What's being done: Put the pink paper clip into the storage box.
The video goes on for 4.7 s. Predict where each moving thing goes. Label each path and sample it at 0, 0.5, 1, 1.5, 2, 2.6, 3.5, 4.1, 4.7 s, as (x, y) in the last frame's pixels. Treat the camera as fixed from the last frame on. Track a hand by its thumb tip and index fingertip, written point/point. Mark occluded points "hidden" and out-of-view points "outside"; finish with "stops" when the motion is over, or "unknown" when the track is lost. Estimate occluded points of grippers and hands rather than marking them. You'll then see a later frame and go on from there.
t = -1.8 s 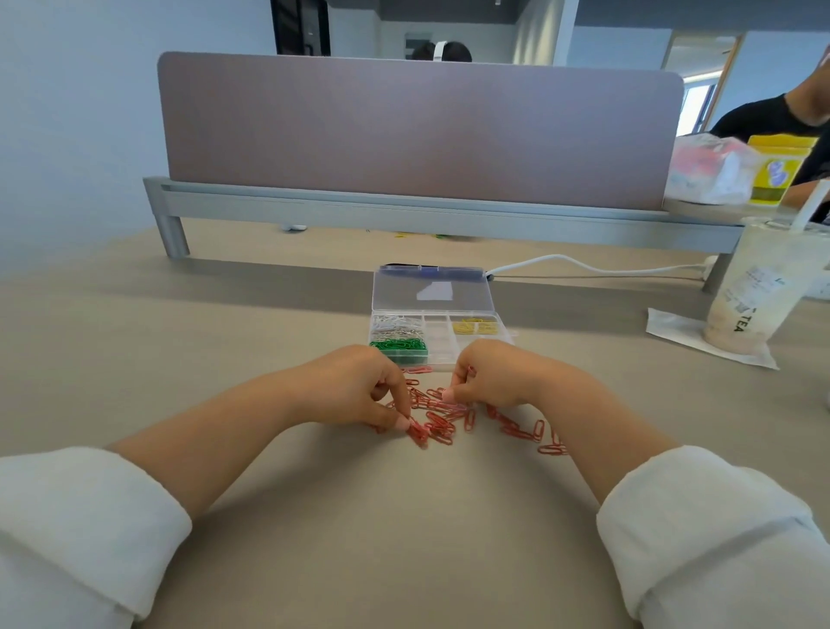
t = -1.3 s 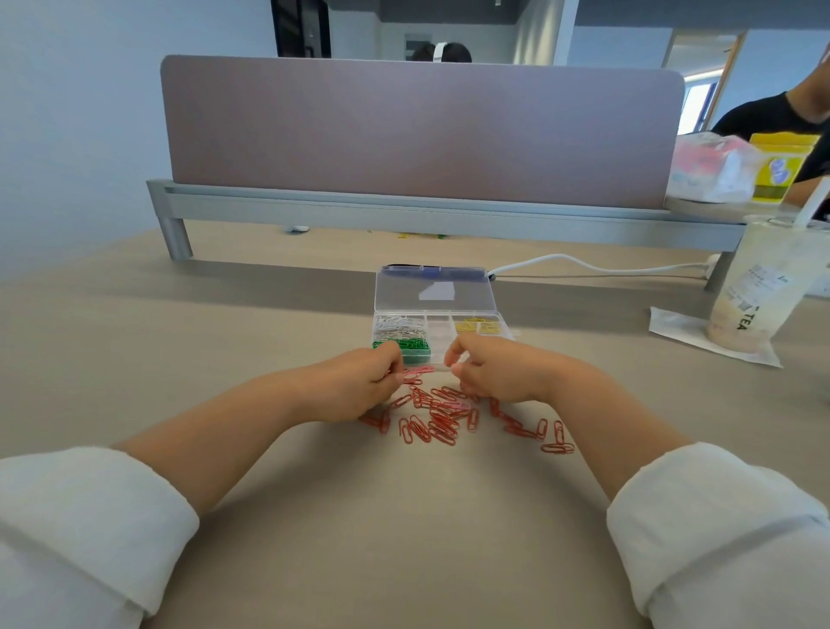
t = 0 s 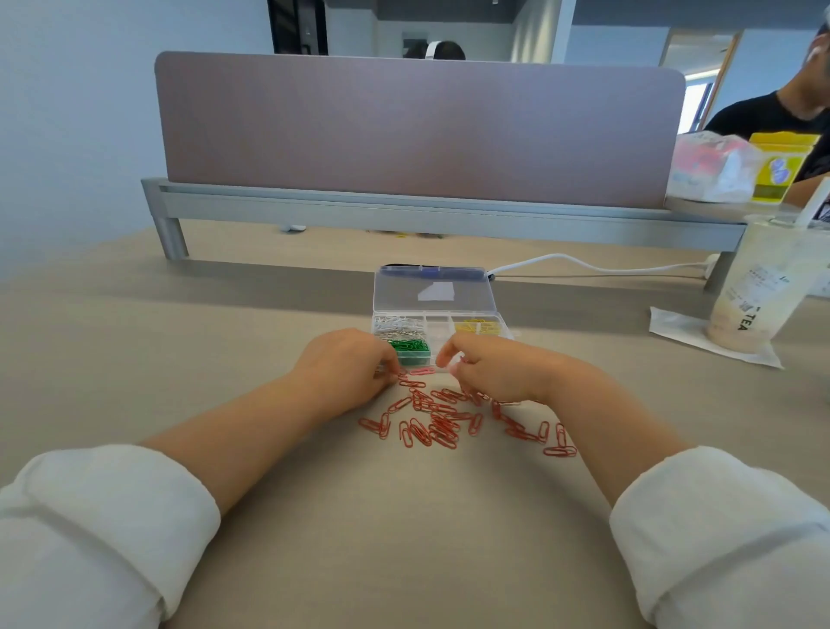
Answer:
bunch of pink paper clips: hidden hidden hidden hidden hidden hidden hidden (466, 318) (485, 332)
left hand: (403, 362)/(404, 355) (399, 370)/(397, 363) (369, 322)/(374, 335) (365, 320)/(334, 354) (367, 364)/(361, 362) (299, 335)/(318, 336) (348, 371)/(332, 372) (472, 309)/(461, 316) (478, 332)/(469, 323)
right hand: (448, 360)/(430, 363) (427, 329)/(456, 369) (422, 369)/(422, 370) (416, 349)/(400, 367) (376, 364)/(413, 375) (324, 410)/(338, 402) (442, 305)/(447, 332) (519, 260)/(521, 297) (488, 289)/(474, 290)

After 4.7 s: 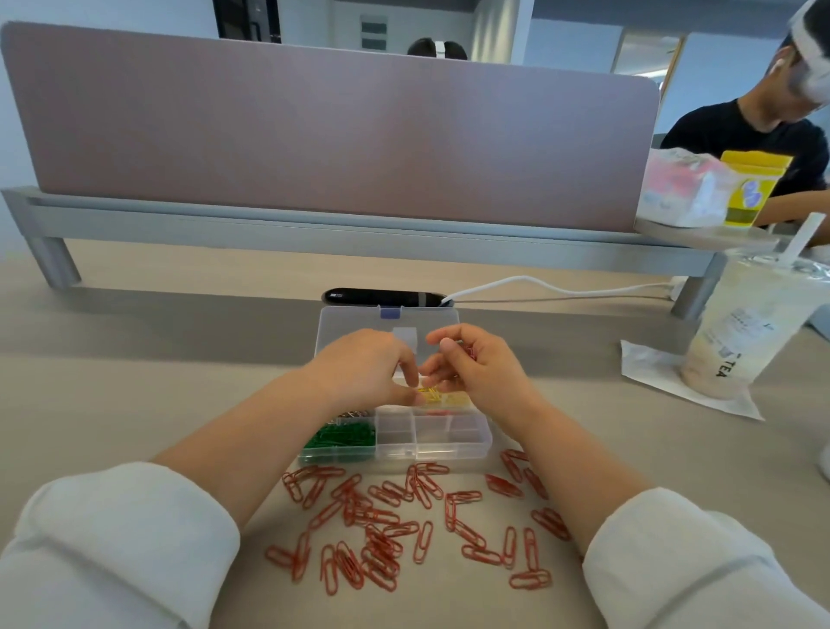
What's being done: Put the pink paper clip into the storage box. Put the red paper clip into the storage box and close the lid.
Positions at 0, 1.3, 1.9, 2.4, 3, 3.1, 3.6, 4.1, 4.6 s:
left hand: (431, 394)/(421, 379) (408, 396)/(418, 383) (406, 392)/(418, 385) (444, 322)/(433, 358) (455, 349)/(477, 367) (459, 353)/(480, 366) (452, 348)/(480, 348) (437, 374)/(470, 350) (402, 387)/(399, 394)
right hand: (443, 339)/(425, 343) (468, 354)/(444, 349) (443, 393)/(436, 397) (454, 358)/(444, 373) (472, 408)/(479, 399) (471, 408)/(478, 402) (477, 408)/(479, 402) (475, 408)/(478, 404) (522, 417)/(516, 425)

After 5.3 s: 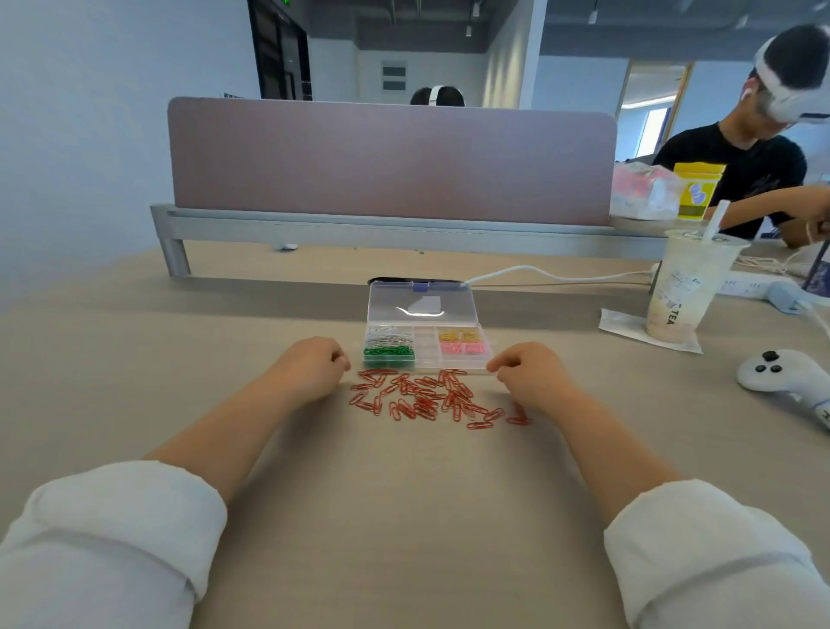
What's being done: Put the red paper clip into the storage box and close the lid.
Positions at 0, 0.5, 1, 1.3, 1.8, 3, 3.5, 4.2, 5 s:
bunch of red paper clips: (428, 396) (428, 396) (428, 396) (428, 396) (428, 396) (444, 397) (455, 399) (456, 384) (459, 385)
left hand: (338, 355)/(343, 365) (382, 379)/(377, 375) (421, 391)/(418, 386) (405, 429)/(396, 390) (437, 432)/(425, 394) (444, 432)/(424, 363) (451, 410)/(452, 362) (454, 389)/(451, 374) (450, 366)/(452, 361)
right hand: (510, 370)/(485, 368) (532, 383)/(518, 385) (534, 383)/(505, 373) (545, 387)/(534, 391) (525, 389)/(519, 396) (498, 375)/(472, 368) (464, 368)/(446, 368) (454, 395)/(447, 376) (470, 341)/(470, 337)

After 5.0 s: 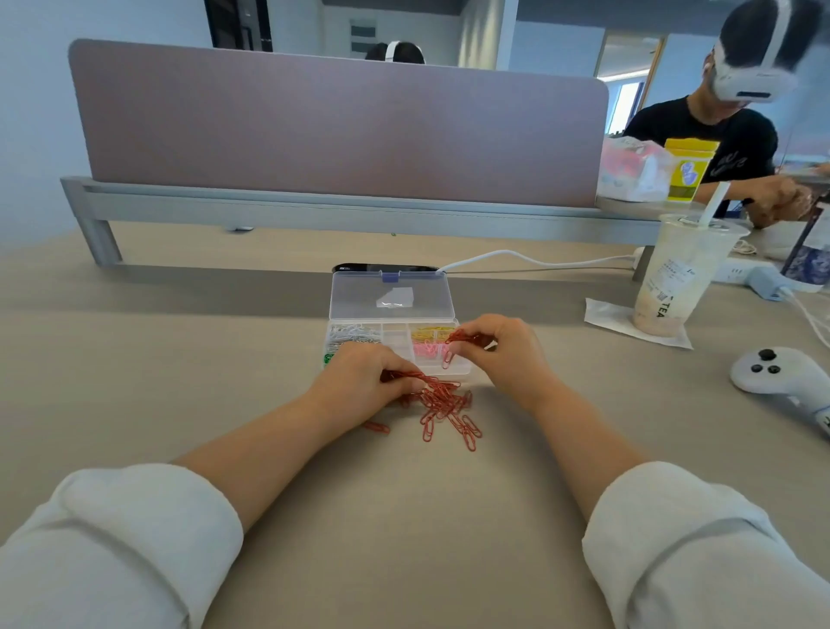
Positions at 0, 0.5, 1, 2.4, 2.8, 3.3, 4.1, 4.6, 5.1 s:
clear plastic storage box: (396, 323) (396, 323) (396, 323) (366, 320) stops
bunch of red paper clips: (434, 394) (434, 393) (435, 394) (435, 401) (429, 406) (426, 410) (417, 414) (407, 403) (405, 395)
left hand: (424, 377)/(427, 369) (424, 379)/(425, 370) (423, 378)/(426, 366) (398, 368)/(400, 360) (389, 378)/(416, 369) (391, 436)/(399, 393) (378, 442)/(385, 388) (411, 430)/(410, 389) (389, 393)/(393, 384)
right hand: (447, 345)/(447, 339) (432, 349)/(426, 336) (464, 342)/(466, 337) (444, 366)/(444, 380) (439, 383)/(414, 380) (431, 443)/(425, 389) (451, 448)/(429, 392) (411, 410)/(402, 388) (421, 380)/(417, 373)

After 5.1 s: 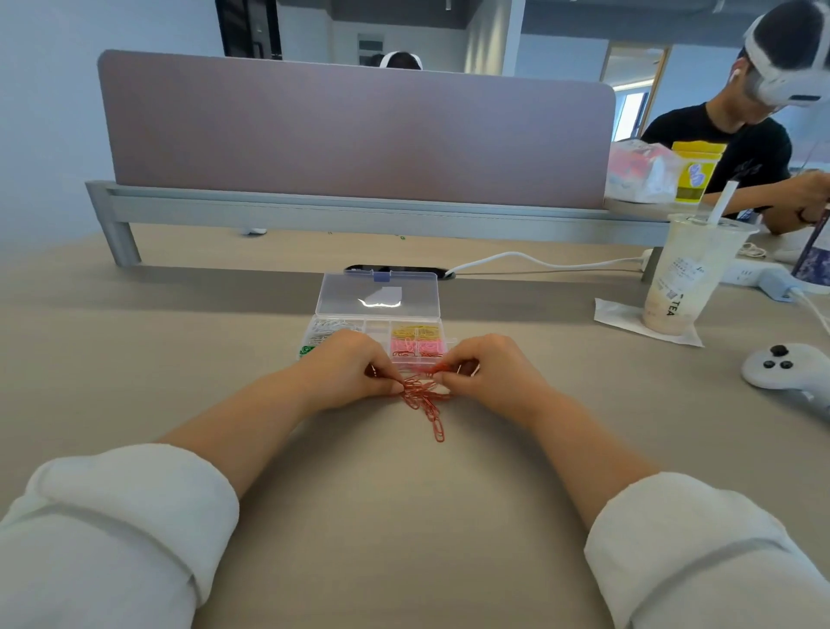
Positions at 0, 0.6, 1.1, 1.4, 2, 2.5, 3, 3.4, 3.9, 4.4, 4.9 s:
bunch of red paper clips: (419, 388) (414, 366) (421, 396) (421, 396) (411, 396) (406, 402) (406, 404) (401, 397) stops
left hand: (403, 386)/(407, 378) (404, 338)/(407, 328) (427, 347)/(418, 344) (417, 336)/(415, 339) (353, 387)/(367, 384) (390, 419)/(380, 374) (413, 436)/(396, 376) (401, 398)/(400, 385) (383, 384)/(390, 378) (387, 385)/(391, 377) (388, 375)/(394, 367)
right hand: (434, 373)/(430, 367) (422, 345)/(416, 334) (450, 342)/(444, 346) (455, 367)/(452, 375) (432, 375)/(411, 380) (421, 408)/(423, 380) (422, 422)/(416, 382) (403, 396)/(396, 385) (420, 362)/(417, 359) (416, 313)/(413, 310) (430, 337)/(420, 331)

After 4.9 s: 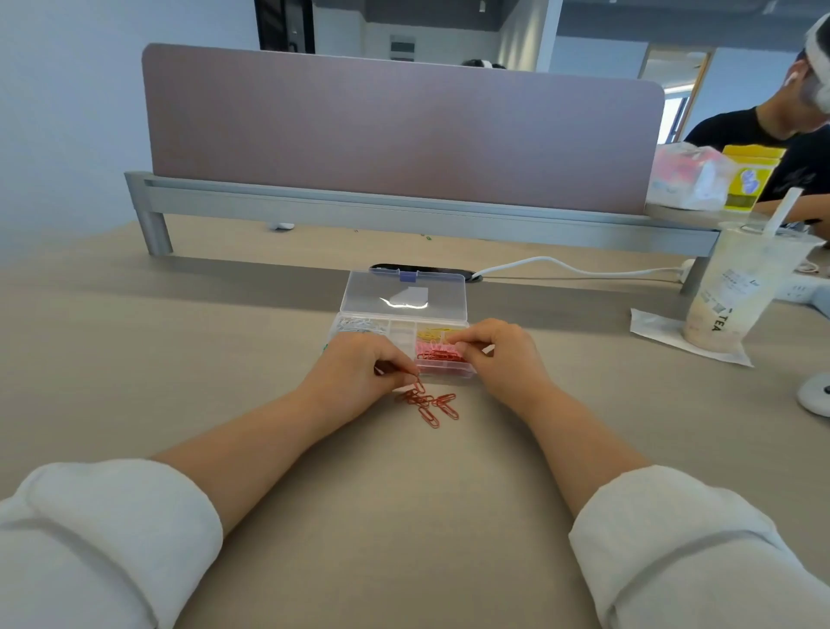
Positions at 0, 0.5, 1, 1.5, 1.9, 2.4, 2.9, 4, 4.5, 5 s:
bunch of red paper clips: (427, 398) (426, 400) (426, 400) (420, 401) (420, 401) (446, 355) stops
left hand: (413, 378)/(420, 370) (446, 345)/(459, 338) (418, 346)/(438, 343) (410, 392)/(423, 378) (410, 396)/(405, 387) (417, 376)/(405, 376) (438, 398)/(428, 385) (429, 406)/(431, 402) (430, 415)/(427, 404) (442, 415)/(440, 394)
right hand: (457, 341)/(447, 334) (479, 343)/(471, 344) (446, 370)/(444, 365) (425, 401)/(422, 387) (433, 388)/(431, 386) (462, 350)/(456, 343) (439, 379)/(450, 380) (455, 337)/(454, 341) (457, 357)/(451, 349) (456, 360)/(452, 350)

